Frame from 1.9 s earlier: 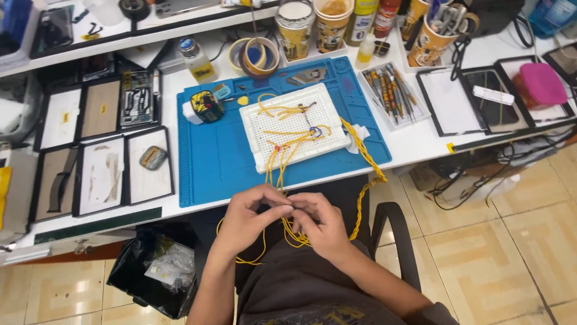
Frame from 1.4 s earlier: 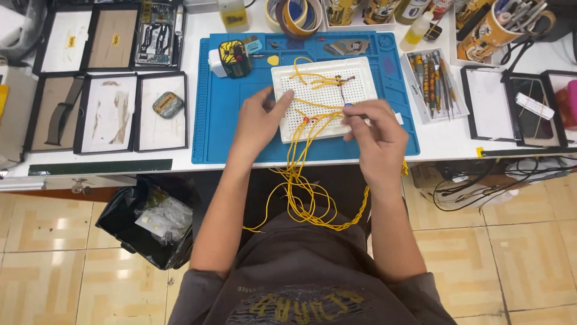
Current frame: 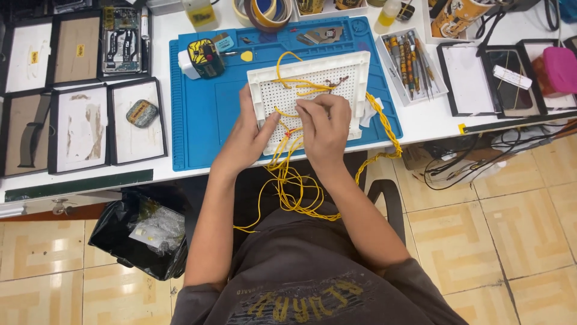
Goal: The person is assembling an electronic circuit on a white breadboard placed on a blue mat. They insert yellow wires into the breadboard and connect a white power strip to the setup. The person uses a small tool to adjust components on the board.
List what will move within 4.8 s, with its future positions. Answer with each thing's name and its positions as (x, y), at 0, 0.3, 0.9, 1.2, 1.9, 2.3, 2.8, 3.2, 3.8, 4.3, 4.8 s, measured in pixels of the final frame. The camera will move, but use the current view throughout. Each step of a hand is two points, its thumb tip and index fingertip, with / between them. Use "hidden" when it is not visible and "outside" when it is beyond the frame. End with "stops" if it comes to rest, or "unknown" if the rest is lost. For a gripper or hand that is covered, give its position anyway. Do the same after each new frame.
white perforated board with power strip and yellow wires: (308, 101) (302, 101) (303, 100) (299, 99) (300, 100) (299, 98) (302, 99) (304, 101) (305, 113) (326, 127) (345, 143)
small thin screwdriver: (319, 109) (343, 129) (347, 119) (348, 116) (346, 111) (340, 109) (345, 102) (344, 112) (370, 153) (381, 155) (399, 127)
left hand: (283, 115)/(262, 79) (280, 113)/(258, 81) (278, 111)/(255, 78) (273, 109)/(252, 76) (274, 111)/(253, 77) (277, 115)/(253, 78) (279, 113)/(254, 79) (267, 117)/(240, 69) (275, 149)/(240, 130) (350, 191)/(349, 181) (287, 135)/(271, 94)
right hand: (299, 104)/(299, 103) (339, 131)/(336, 125) (349, 115)/(342, 112) (355, 114)/(348, 110) (350, 108)/(343, 104) (340, 106)/(336, 103) (339, 97)/(335, 100) (349, 110)/(340, 107) (394, 125)/(372, 142) (362, 134)/(353, 153) (384, 96)/(391, 120)

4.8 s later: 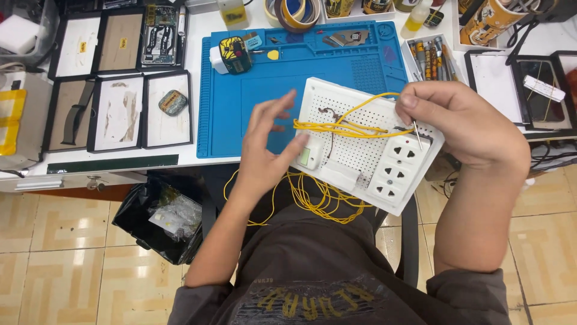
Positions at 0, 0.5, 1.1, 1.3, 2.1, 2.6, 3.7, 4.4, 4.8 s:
white perforated board with power strip and yellow wires: (361, 144) (356, 131) (319, 109) (314, 108) (316, 118) (316, 117) (313, 113) stops
small thin screwdriver: (416, 131) (409, 92) (364, 73) (350, 59) (307, 146) (295, 147) (290, 136) (289, 131) hidden
left hand: (305, 134)/(292, 94) (285, 78)/(291, 85) (245, 73)/(281, 85) (271, 90)/(282, 86) (256, 109)/(280, 111) (243, 114)/(279, 119) (258, 107)/(274, 96) stops
right hand: (402, 100)/(408, 124) (387, 67)/(399, 86) (342, 54)/(353, 69) (344, 37)/(346, 53) (312, 147)/(306, 143) (294, 148)/(293, 143) (296, 143)/(295, 143) (289, 138)/(294, 138) (286, 137)/(288, 145)

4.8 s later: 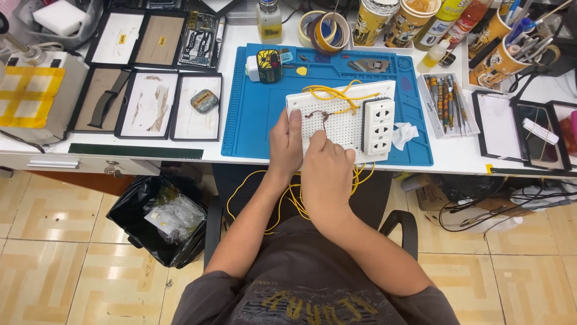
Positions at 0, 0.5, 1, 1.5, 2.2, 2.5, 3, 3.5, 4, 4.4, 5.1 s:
small thin screwdriver: hidden hidden hidden (325, 140) (328, 146) (339, 140) (333, 136) (324, 139) (324, 139) (332, 142) (328, 138)
left hand: (296, 111)/(309, 106) (296, 110)/(305, 105) (300, 114)/(308, 106) (300, 113)/(305, 100) (296, 113)/(304, 101) (295, 107)/(300, 97) stops
right hand: (313, 143)/(315, 151) (320, 144)/(321, 139) (313, 139)/(322, 149) (319, 142)/(321, 133) (323, 141)/(324, 140) (335, 136)/(333, 132) (328, 130)/(326, 127) (320, 131)/(317, 129) (318, 130)/(317, 128) (325, 134)/(321, 131) (320, 129)/(317, 130)

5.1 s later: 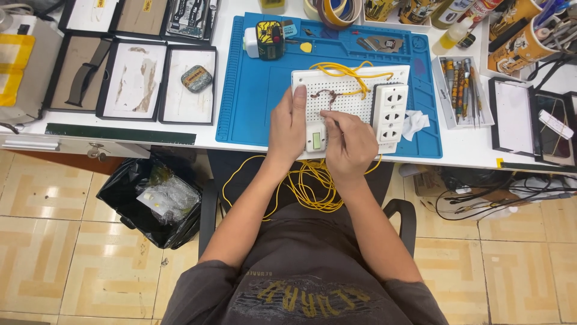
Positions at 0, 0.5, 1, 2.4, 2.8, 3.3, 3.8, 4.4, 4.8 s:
small thin screwdriver: (337, 126) (330, 127) (328, 124) (348, 120) (341, 120) (324, 117) (323, 121) (337, 122) (341, 118)
right hand: (329, 116)/(324, 116) (323, 118)/(320, 117) (319, 113)/(319, 115) (343, 112)/(334, 112) (333, 111)/(327, 111) (320, 109)/(317, 108) (317, 110)/(316, 109) (330, 112)/(324, 111) (334, 110)/(326, 109)

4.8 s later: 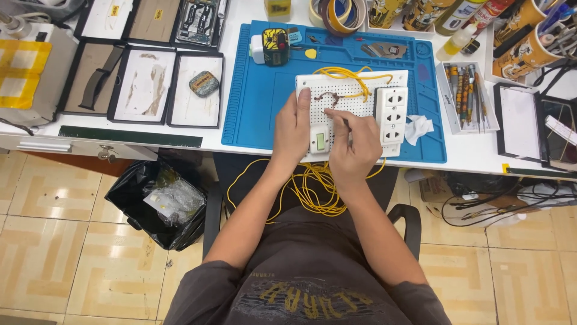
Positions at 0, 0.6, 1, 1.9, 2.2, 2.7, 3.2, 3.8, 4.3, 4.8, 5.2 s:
white perforated board with power strip and yellow wires: (350, 116) (351, 115) (349, 115) (352, 115) (360, 116) (342, 117) (343, 115) (344, 119) (342, 120) (336, 122) (368, 121)
small thin screwdriver: (345, 123) (332, 122) (324, 124) (336, 124) (358, 127) (346, 116) (341, 114) (342, 115) (343, 117) (340, 119) (366, 127)
left hand: (309, 91)/(310, 85) (308, 92)/(309, 86) (307, 94)/(307, 87) (307, 88)/(313, 88) (315, 88)/(324, 105) (309, 91)/(312, 120) (309, 93)/(319, 110) (312, 95)/(320, 118) (311, 97)/(318, 121) (306, 97)/(310, 125) (321, 95)/(328, 94)
right hand: (338, 115)/(330, 114) (326, 113)/(322, 115) (317, 114)/(317, 115) (328, 113)/(325, 114) (353, 109)/(351, 116) (336, 105)/(333, 107) (330, 100)/(338, 108) (333, 100)/(336, 105) (335, 105)/(336, 108) (331, 105)/(333, 107) (359, 116)/(349, 118)

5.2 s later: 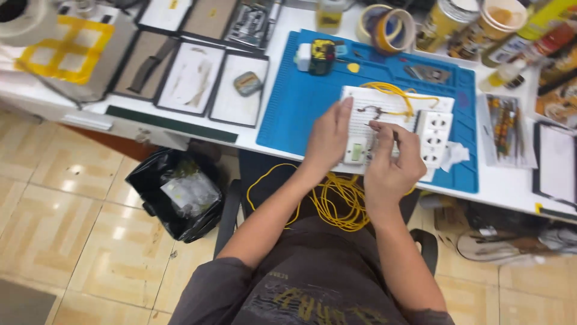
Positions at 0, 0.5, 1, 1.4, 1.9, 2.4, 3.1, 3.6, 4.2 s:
small thin screwdriver: (394, 138) (386, 127) (380, 126) (376, 126) (369, 125) stops
left hand: (351, 101)/(355, 102) (349, 97)/(351, 105) (349, 96)/(352, 112) (348, 96)/(353, 110) (348, 98)/(352, 108) (346, 97)/(349, 102) (351, 98)/(343, 83) stops
right hand: (389, 126)/(377, 127) (380, 116)/(372, 117) (373, 115)/(368, 116) (369, 116)/(366, 116) (359, 115)/(357, 116) (361, 114)/(359, 119) (360, 117)/(358, 121) (361, 117)/(358, 118) (361, 115)/(361, 117)

